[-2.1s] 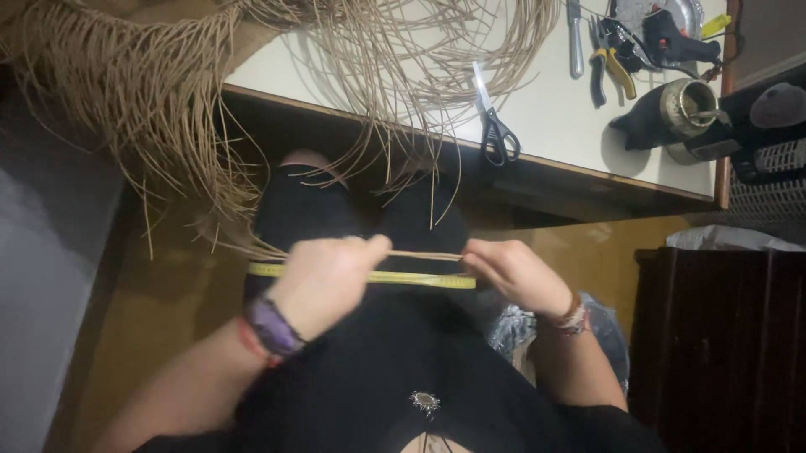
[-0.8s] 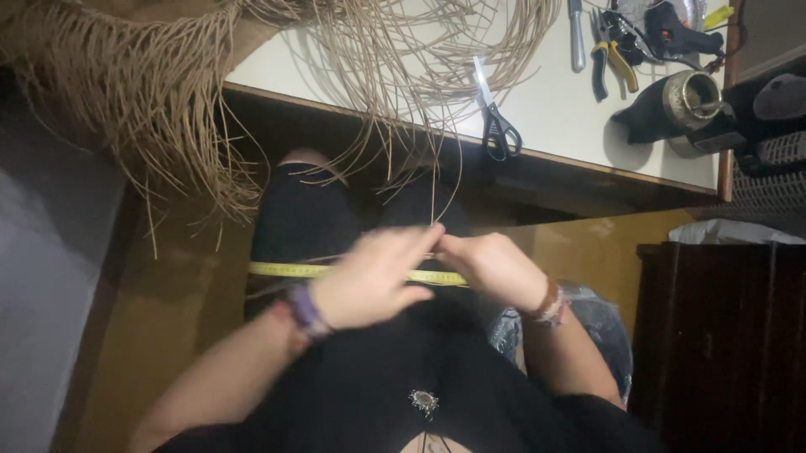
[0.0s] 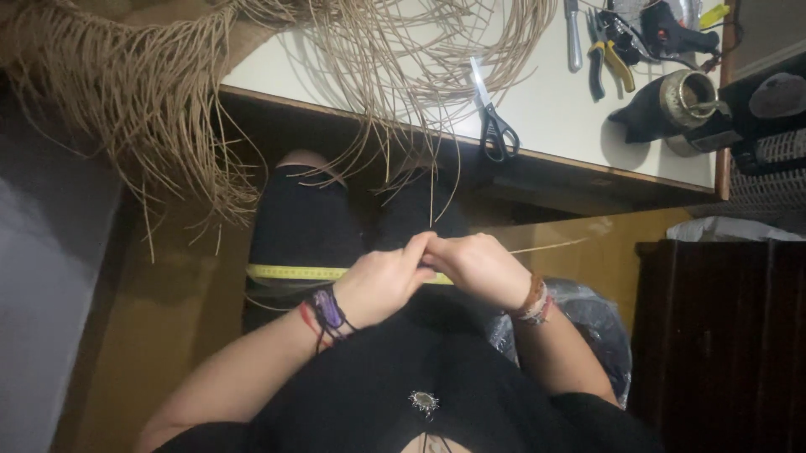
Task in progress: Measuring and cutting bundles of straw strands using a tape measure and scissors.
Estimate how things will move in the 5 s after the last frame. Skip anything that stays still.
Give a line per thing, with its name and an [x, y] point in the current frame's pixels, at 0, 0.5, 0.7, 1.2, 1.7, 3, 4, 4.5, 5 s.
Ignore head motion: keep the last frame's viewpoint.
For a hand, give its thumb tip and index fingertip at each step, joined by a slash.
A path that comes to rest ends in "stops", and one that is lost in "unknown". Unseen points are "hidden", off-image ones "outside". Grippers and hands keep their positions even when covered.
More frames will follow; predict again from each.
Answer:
black-handled scissors: [490, 115] [490, 115] [490, 115] [487, 109] [506, 130] [477, 178] [481, 105] stops
bundle of straw strands: [359, 277] [368, 239] [376, 254] [356, 234] [334, 224] [346, 241] [363, 242] [364, 245] [319, 214]
left hand: [428, 276]/[430, 243] [325, 237]/[328, 242] [380, 276]/[379, 231] [417, 214]/[415, 229] [395, 201]/[400, 214] [419, 233]/[427, 240] [411, 200]/[419, 199] [414, 202]/[426, 203] [242, 162]/[232, 143]
right hand: [429, 259]/[431, 253] [479, 243]/[486, 249] [462, 251]/[464, 249] [507, 143]/[513, 119] [514, 173]/[525, 149] [466, 209]/[479, 173] [410, 232]/[407, 238] [410, 225]/[395, 226] [419, 250]/[424, 273]

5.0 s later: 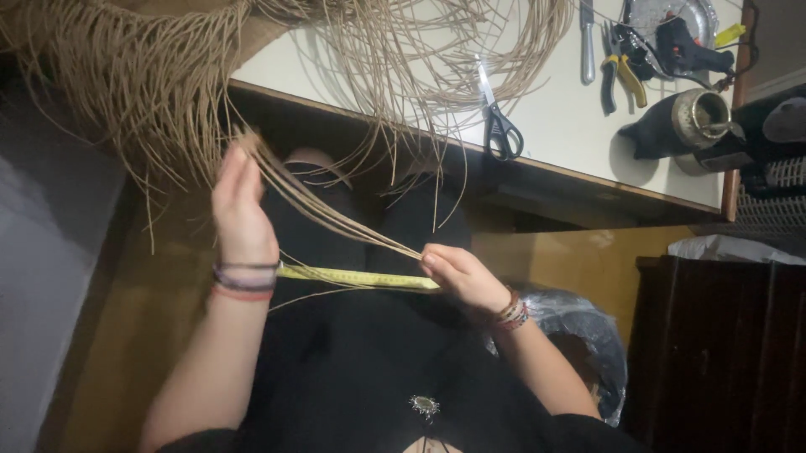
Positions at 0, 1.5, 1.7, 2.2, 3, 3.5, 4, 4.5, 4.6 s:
bundle of straw strands: [325, 215] [365, 259] [364, 258] [391, 250] [384, 256] [376, 234] [365, 268] [367, 238] [366, 237]
left hand: [250, 159]/[241, 139] [448, 282]/[459, 221] [444, 247]/[442, 190] [367, 250]/[384, 250] [405, 265]/[407, 264] [305, 226]/[306, 224] [448, 263]/[459, 221] [432, 219]/[429, 231] [427, 215]/[424, 231]
right hand: [424, 257]/[427, 279] [459, 270]/[451, 259] [458, 262]/[444, 247] [504, 269]/[492, 262] [469, 268]/[463, 262] [512, 261]/[500, 248] [448, 255]/[460, 256] [503, 156]/[516, 121] [502, 159]/[514, 123]

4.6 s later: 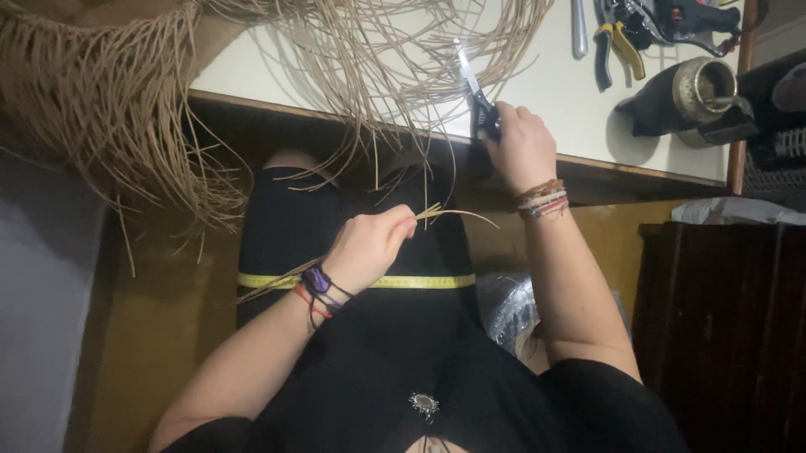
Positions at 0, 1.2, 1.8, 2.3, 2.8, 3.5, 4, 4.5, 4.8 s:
black-handled scissors: [479, 98] [442, 249] [439, 259] [470, 104] [472, 111] stops
bundle of straw strands: [346, 249] [335, 268] [336, 286] [333, 289] [355, 267] [362, 271] [306, 210] [330, 240] [325, 273]
left hand: [409, 221]/[408, 238] [404, 240]/[403, 247] [415, 272]/[412, 287] [404, 282]/[402, 294] [387, 196]/[404, 198] [410, 216]/[423, 216] [202, 165]/[215, 157] [372, 282]/[323, 228] [413, 285]/[413, 241]
right hand: [489, 146]/[499, 107] [432, 277]/[425, 256] [437, 298]/[434, 280] [488, 140]/[492, 117] [429, 242]/[422, 250] [408, 247]/[397, 233] [406, 257]/[400, 279] [416, 252]/[420, 266] [403, 267]/[411, 278]

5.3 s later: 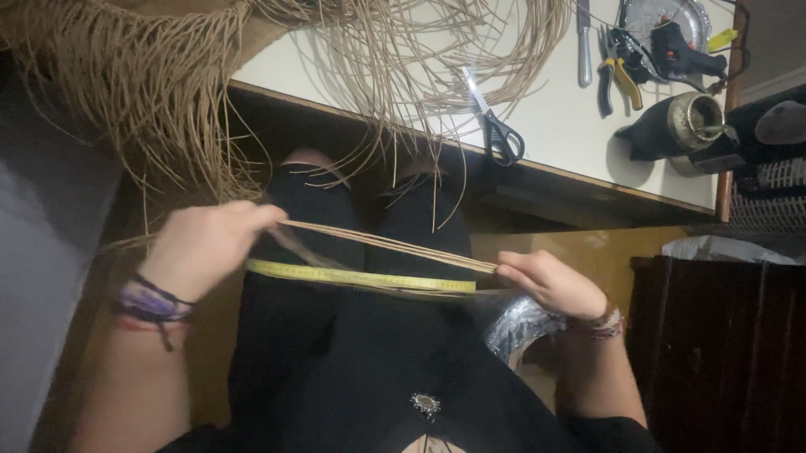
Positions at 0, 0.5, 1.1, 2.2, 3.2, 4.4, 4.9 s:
black-handled scissors: [489, 120] [489, 120] [489, 120] [489, 120] [502, 126] [459, 246] [464, 218]
bundle of straw strands: [359, 237] [366, 279] [377, 230] [376, 261] [353, 232] [358, 259] [355, 254]
left hand: [249, 236]/[280, 219] [460, 295]/[469, 239] [270, 215]/[283, 215] [394, 286]/[388, 263] [412, 205]/[419, 217] [442, 255]/[446, 268] [428, 242]/[433, 252]
right hand: [499, 272]/[514, 283] [451, 276]/[451, 257] [518, 260]/[507, 258] [471, 264]/[470, 263] [506, 165]/[520, 149] [446, 291]/[438, 280] [460, 253]/[450, 254]

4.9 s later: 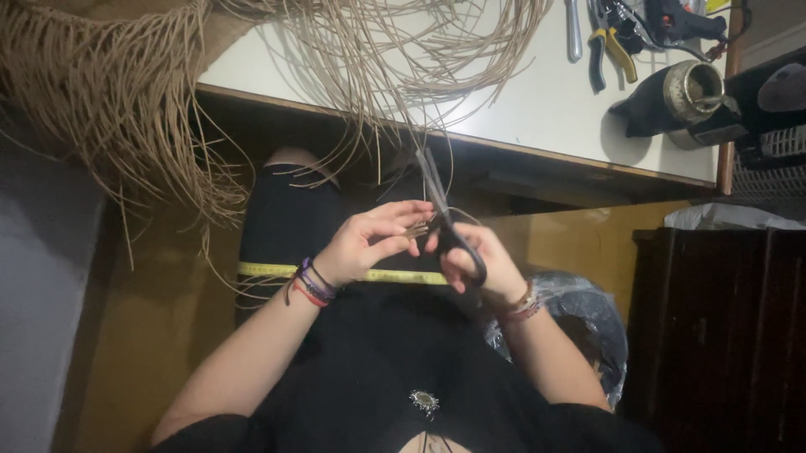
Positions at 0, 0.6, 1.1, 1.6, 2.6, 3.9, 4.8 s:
black-handled scissors: [445, 220] [475, 99] stops
bundle of straw strands: [338, 260] [332, 268] [360, 252] [378, 241] [336, 278] [367, 250] [364, 258]
left hand: [413, 242]/[420, 253] [407, 259]/[414, 268] [391, 193]/[408, 191] [385, 172]/[404, 176] [428, 282]/[442, 239] [347, 253]/[351, 251] [405, 266]/[421, 249]
right hand: [446, 253]/[438, 252] [466, 142]/[469, 131] [406, 238]/[397, 239] [381, 225]/[371, 234] [429, 269]/[440, 284] [482, 258]/[488, 263] [457, 259]/[459, 256]

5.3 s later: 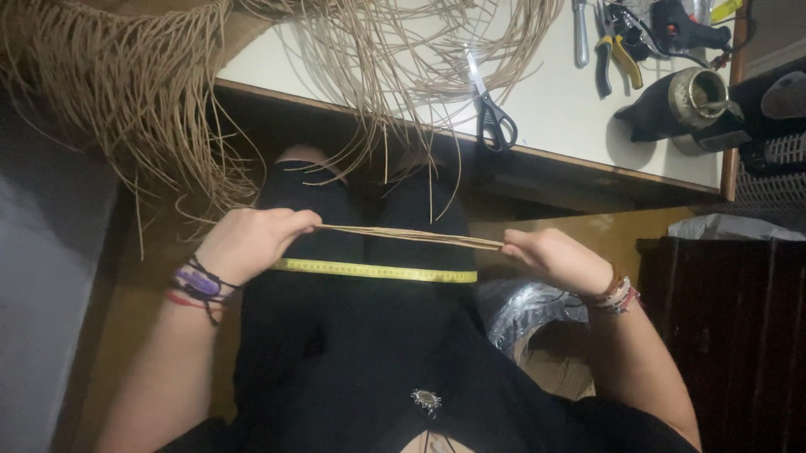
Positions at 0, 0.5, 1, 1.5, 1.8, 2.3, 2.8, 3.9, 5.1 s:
black-handled scissors: [485, 102] [485, 102] [484, 101] [499, 113] [487, 233] [462, 225] [463, 227] [495, 103] [483, 95]
bundle of straw strands: [371, 232] [359, 249] [351, 232] [341, 218] [335, 212] [355, 233] [360, 244] [349, 258] [371, 251]
left hand: [305, 227]/[314, 227] [461, 251]/[465, 205] [419, 199]/[418, 213] [403, 195]/[407, 198] [390, 188]/[396, 189] [419, 229]/[418, 228] [419, 235]/[418, 244] [426, 259]/[430, 274] [424, 197]/[441, 205]
right hand: [509, 251]/[501, 246] [451, 244]/[460, 240] [488, 142]/[499, 110] [505, 153]/[520, 131] [477, 285]/[474, 233] [448, 271]/[441, 251] [442, 274]/[440, 249] [496, 138]/[512, 116] [423, 229]/[418, 244]

